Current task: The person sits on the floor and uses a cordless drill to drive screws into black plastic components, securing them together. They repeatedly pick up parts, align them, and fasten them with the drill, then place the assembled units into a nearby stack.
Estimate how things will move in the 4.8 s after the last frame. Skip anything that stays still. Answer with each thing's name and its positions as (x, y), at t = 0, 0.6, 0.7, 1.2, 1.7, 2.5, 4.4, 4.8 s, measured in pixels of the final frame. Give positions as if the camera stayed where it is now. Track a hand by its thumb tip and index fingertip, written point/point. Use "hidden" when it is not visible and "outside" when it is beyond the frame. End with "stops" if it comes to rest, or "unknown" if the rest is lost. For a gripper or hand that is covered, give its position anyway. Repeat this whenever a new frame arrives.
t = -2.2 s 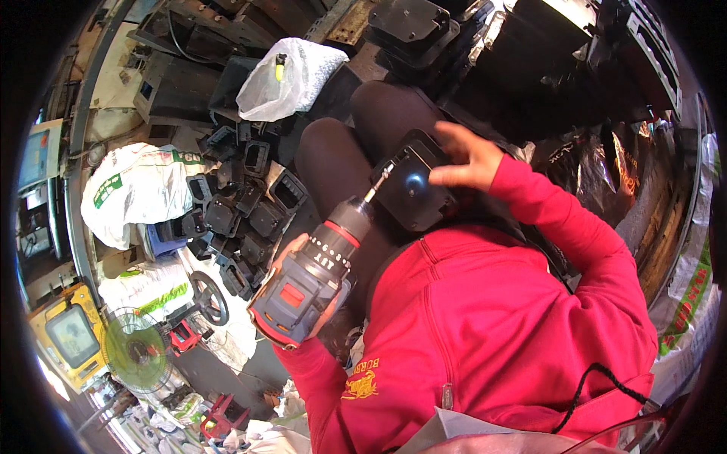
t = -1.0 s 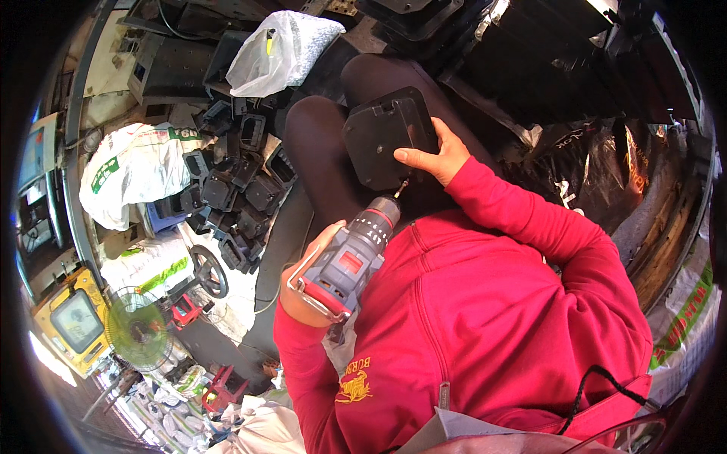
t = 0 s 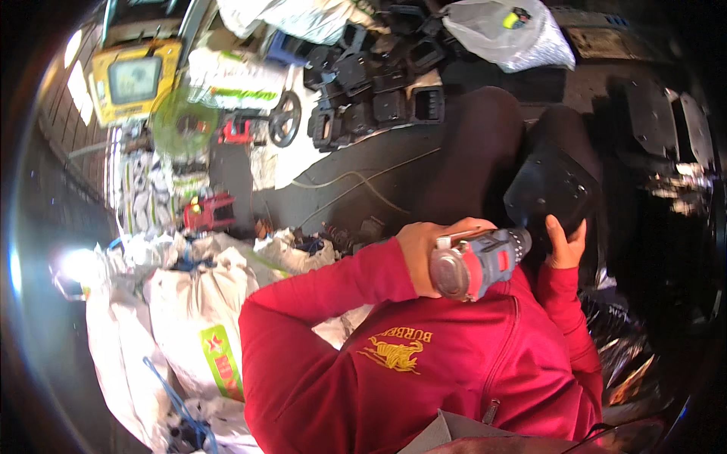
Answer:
grey and red cordless drill: (479, 261) (483, 242) (475, 255) (450, 249) (438, 240) (480, 28) (419, 187) (427, 186)
black plastic housing with lid: (550, 196) (558, 177) (558, 185) (528, 193) (529, 187) (511, 220) stops
drill battery pack: hidden (377, 214) (377, 213) (370, 206) (404, 166) hidden (406, 237) (418, 231)
left hand: (461, 282)/(486, 239) (457, 271)/(497, 216) (446, 273)/(490, 223) (436, 262)/(475, 217) (425, 232)/(469, 193) (483, 52)/(475, 38) (418, 226)/(432, 168) (427, 224)/(440, 167)
right hand: (548, 215)/(566, 198) (565, 207)/(578, 189) (561, 214)/(575, 194) (530, 211)/(548, 187) (530, 208)/(552, 183) (554, 182)/(560, 164) (555, 205)/(545, 192) (566, 197)/(555, 187)

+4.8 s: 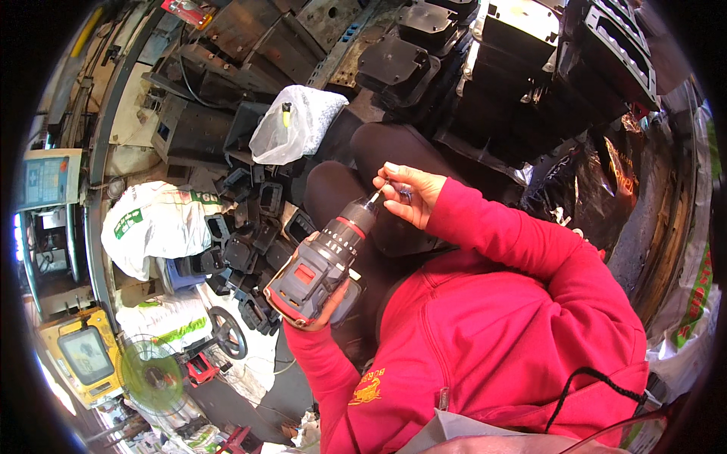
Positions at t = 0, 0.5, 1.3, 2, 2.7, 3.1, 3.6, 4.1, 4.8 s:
grey and red cordless drill: (320, 264) (333, 264) (320, 275) (341, 260) (346, 247) (352, 261) (363, 275) (361, 276) (352, 264)
black plastic housing with lid: (403, 229) (403, 229) (403, 229) (405, 214) (408, 215) (403, 218) (403, 221) (404, 221) (408, 217)
small metal screw: (387, 183) (386, 175) (387, 176) (403, 194) (410, 191) (412, 201) (410, 204) (410, 204) (413, 196)
left hand: (346, 287)/(315, 246) (362, 276)/(324, 237) (349, 282)/(312, 245) (360, 279)/(344, 236) (358, 271)/(350, 222) (368, 288)/(354, 240) (369, 277)/(355, 247) (362, 280)/(351, 245) (368, 287)/(345, 243)
right hand: (392, 167)/(383, 173) (396, 162)/(385, 168) (435, 149)/(422, 159) (418, 185)/(419, 200) (421, 190)/(419, 199) (424, 197)/(425, 207) (423, 202)/(427, 211) (421, 201)/(430, 210) (421, 194)/(427, 204)

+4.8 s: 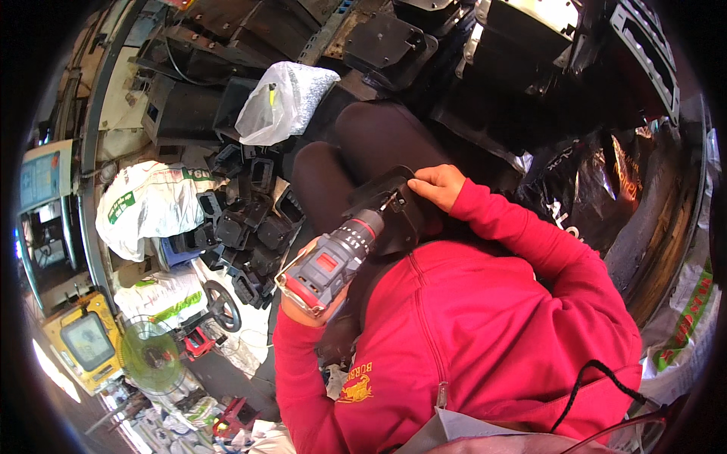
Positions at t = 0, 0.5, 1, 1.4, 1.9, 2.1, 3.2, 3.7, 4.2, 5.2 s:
grey and red cordless drill: (333, 260) (324, 266) (241, 204) (223, 151) (227, 156) (224, 163) (219, 177) (178, 247) (157, 348) (198, 328)
black plastic housing with lid: (394, 209) (377, 217) (274, 143) (277, 91) (268, 101) stops
drill battery pack: hidden hidden (314, 280) (299, 194) (299, 173) (298, 176) (291, 187) (287, 245) (305, 299) (353, 312)
small metal screw: (399, 191) (374, 204) hidden hidden hidden hidden hidden hidden hidden hidden
left hand: (349, 283)/(326, 239) (347, 292)/(314, 252) (263, 216)/(259, 196) (237, 146)/(234, 141) (237, 145)/(241, 146) (232, 152)/(235, 152) (225, 166)/(229, 164) (184, 265)/(174, 215) (187, 375)/(160, 345) (209, 354)/(213, 308)
right hand: (410, 184)/(416, 192) (400, 181)/(409, 187) (317, 99)/(331, 104) (297, 69)/(303, 68) (310, 56)/(312, 63) (304, 56)/(298, 70) (271, 103)/(280, 105) (305, 265)/(260, 206) (331, 330)/(273, 279) (362, 313)/(339, 272)

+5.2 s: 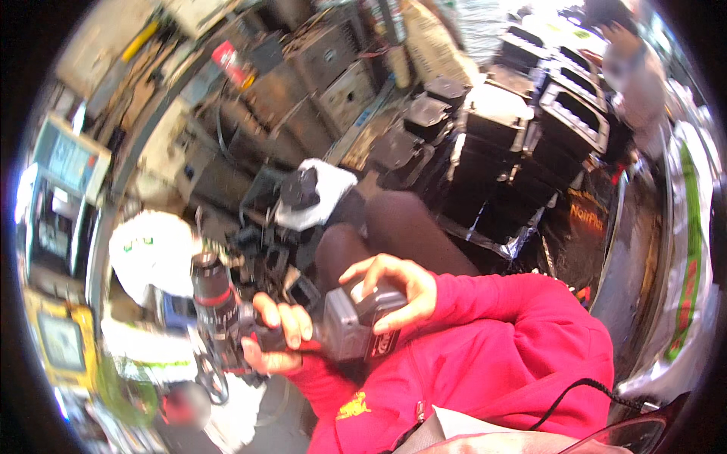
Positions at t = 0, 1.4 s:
grey and red cordless drill: (233, 321) (258, 309)
drill battery pack: (373, 321) (412, 279)
left hand: (234, 348)/(252, 309) (263, 322)/(282, 293)
right hand: (378, 330)/(364, 290) (423, 295)/(416, 244)

